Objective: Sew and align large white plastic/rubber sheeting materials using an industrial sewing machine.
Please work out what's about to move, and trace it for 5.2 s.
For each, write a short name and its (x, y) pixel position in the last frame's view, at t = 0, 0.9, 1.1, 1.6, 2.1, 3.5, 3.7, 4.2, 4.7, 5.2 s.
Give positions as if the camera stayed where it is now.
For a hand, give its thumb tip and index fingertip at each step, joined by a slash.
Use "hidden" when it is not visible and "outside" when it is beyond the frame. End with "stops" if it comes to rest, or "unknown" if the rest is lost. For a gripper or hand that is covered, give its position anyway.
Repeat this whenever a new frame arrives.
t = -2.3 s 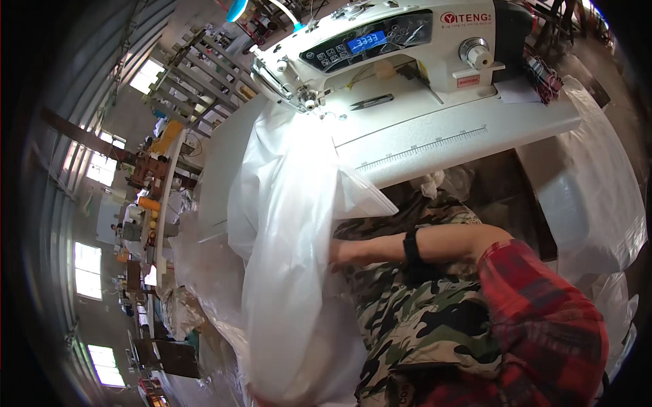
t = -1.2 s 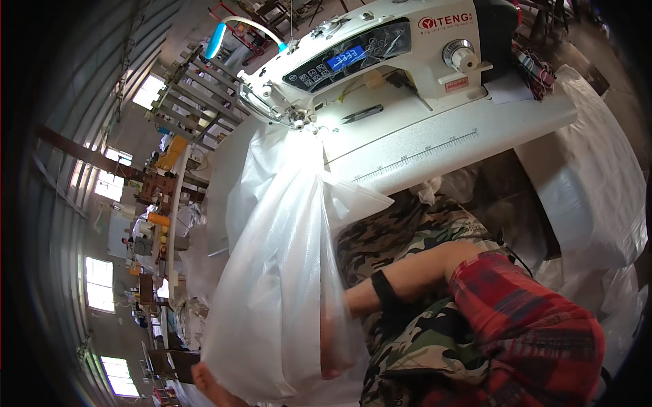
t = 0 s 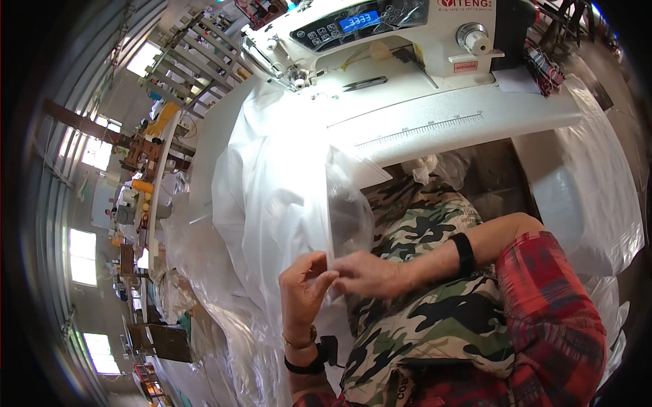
large translucent white plastic sheet: (280, 203) (282, 219) (283, 219) (283, 226) (281, 225) (271, 239) (267, 243) (272, 245) (244, 180) (277, 223)
left hand: (337, 268)/(326, 254) (333, 259)/(324, 252) (345, 264)/(335, 247) (333, 259)/(320, 256) (337, 266)/(340, 266) (341, 243)/(342, 216) (341, 243)/(344, 217) (329, 221)/(337, 223) (301, 200)/(297, 205) (345, 234)/(343, 240)
right hand: (338, 284)/(338, 283) (360, 262)/(353, 259) (354, 270)/(348, 266) (364, 285)/(369, 285) (351, 309)/(356, 298) (350, 219)/(345, 216) (348, 221)/(338, 217) (349, 234)/(340, 224) (267, 265)/(261, 259) (361, 230)/(360, 225)

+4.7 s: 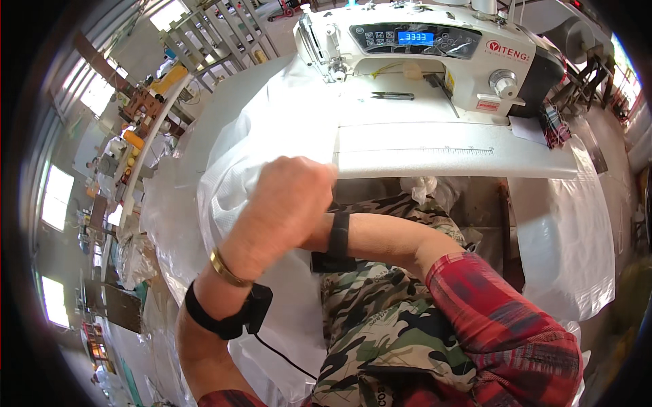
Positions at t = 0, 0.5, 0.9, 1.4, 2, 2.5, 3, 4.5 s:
large translucent white plastic sheet: (260, 153) (273, 207) (268, 223) (265, 229) (264, 231) (264, 220) (265, 187) (264, 160)
left hand: (316, 187)/(312, 191) (339, 233)/(336, 239) (342, 234)/(340, 242) (339, 237)/(323, 211) (336, 229)/(328, 213) (327, 222)/(327, 214) (332, 233)/(333, 223) (340, 134)/(334, 139)
right hand: (258, 247)/(252, 239) (357, 232)/(357, 227) (353, 225)/(343, 222) (346, 229)/(343, 222) (335, 207)/(335, 200) (338, 189)/(344, 169) (337, 153)/(337, 130) (346, 140)/(339, 116)

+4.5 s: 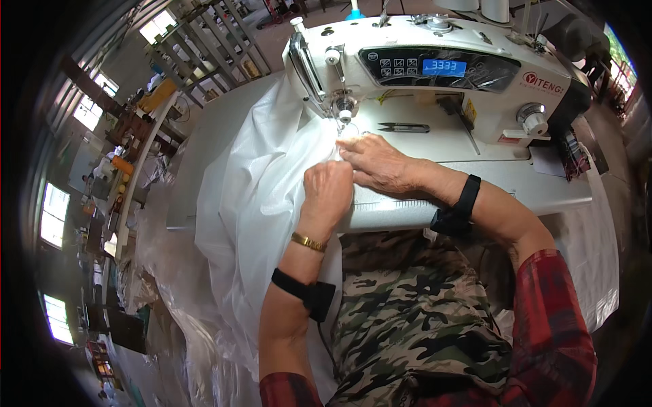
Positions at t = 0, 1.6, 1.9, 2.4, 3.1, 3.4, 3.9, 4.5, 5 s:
large translucent white plastic sheet: (260, 209) (257, 205) (256, 207) (257, 207) (289, 232) (287, 225) (285, 222) (256, 274) (226, 254)
left hand: (344, 173)/(338, 180) (332, 157)/(331, 157) (333, 153)/(331, 152) (334, 159)/(334, 159) (258, 155)/(264, 145) (217, 191)/(206, 180) (241, 233)/(238, 226) (129, 277)/(103, 275) (372, 332)/(371, 318)
right hand: (352, 181)/(342, 151) (347, 166)/(345, 152) (348, 166)/(344, 151) (348, 167)/(343, 153) (353, 166)/(347, 147) (361, 163)/(354, 141) (354, 159)/(358, 157) (361, 268)/(363, 249) (249, 281)/(238, 266)

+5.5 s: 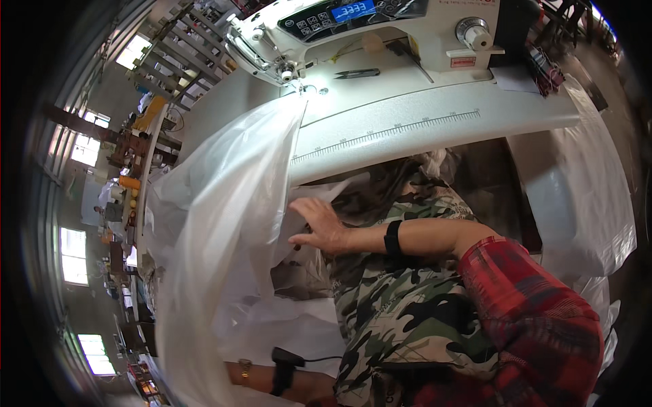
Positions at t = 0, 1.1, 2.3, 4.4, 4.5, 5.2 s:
large translucent white plastic sheet: (229, 244) (267, 235) (275, 224) (284, 225) (284, 225) (282, 212)
left hand: (198, 327)/(184, 322) (277, 293)/(280, 283) (204, 251)/(207, 238) (265, 209)/(267, 216) (271, 211)/(274, 218) (315, 216)/(318, 227)
right hand: (290, 233)/(292, 208) (339, 231)/(343, 245) (280, 207)/(272, 210) (313, 224)/(314, 229) (314, 224)/(316, 229) (337, 245)/(338, 234)

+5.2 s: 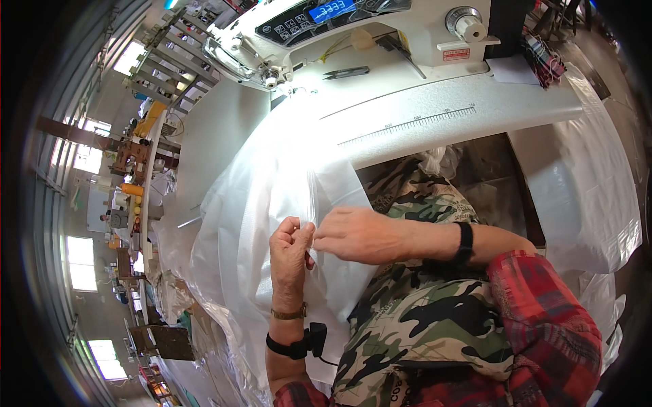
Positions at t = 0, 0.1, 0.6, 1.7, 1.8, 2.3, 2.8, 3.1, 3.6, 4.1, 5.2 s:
large translucent white plastic sheet: (275, 219) (273, 221) (267, 223) (288, 220) (286, 218) (278, 221) (266, 221) (253, 223) (252, 231) (255, 232) (259, 233)
left hand: (309, 222)/(312, 232) (312, 223)/(315, 231) (330, 216)/(329, 223) (258, 152)/(251, 152) (252, 151)/(246, 152) (287, 127)/(287, 121) (308, 116)/(297, 119) (303, 118)/(298, 120) (302, 120)/(301, 122) (301, 121)/(307, 115) (303, 122)/(302, 115)
right hand: (331, 250)/(331, 239) (350, 225)/(353, 211) (344, 250)/(354, 249) (322, 184)/(326, 179) (324, 186)/(326, 180) (325, 188)/(327, 184) (325, 187)/(326, 182) (324, 186)/(326, 180) (327, 188)/(326, 184) (304, 105)/(303, 96) (302, 102)/(304, 101)

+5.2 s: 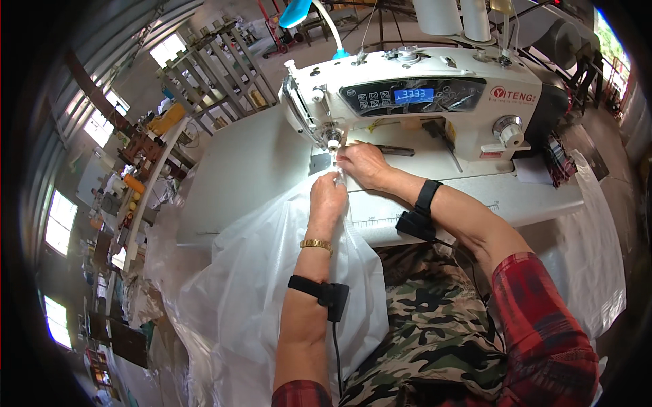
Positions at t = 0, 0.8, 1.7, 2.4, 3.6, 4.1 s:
large translucent white plastic sheet: (270, 280) (269, 273) (268, 263) (280, 292) (280, 300) (284, 303)
left hand: (338, 185)/(337, 177) (341, 183)/(336, 177) (337, 179)/(332, 170) (346, 248)/(342, 245) (300, 344)/(299, 330) (294, 342)/(285, 332)
right hand: (342, 165)/(343, 164) (345, 177)/(345, 172) (347, 178)/(346, 172) (381, 252)/(378, 240) (333, 334)/(343, 339) (318, 359)/(336, 363)

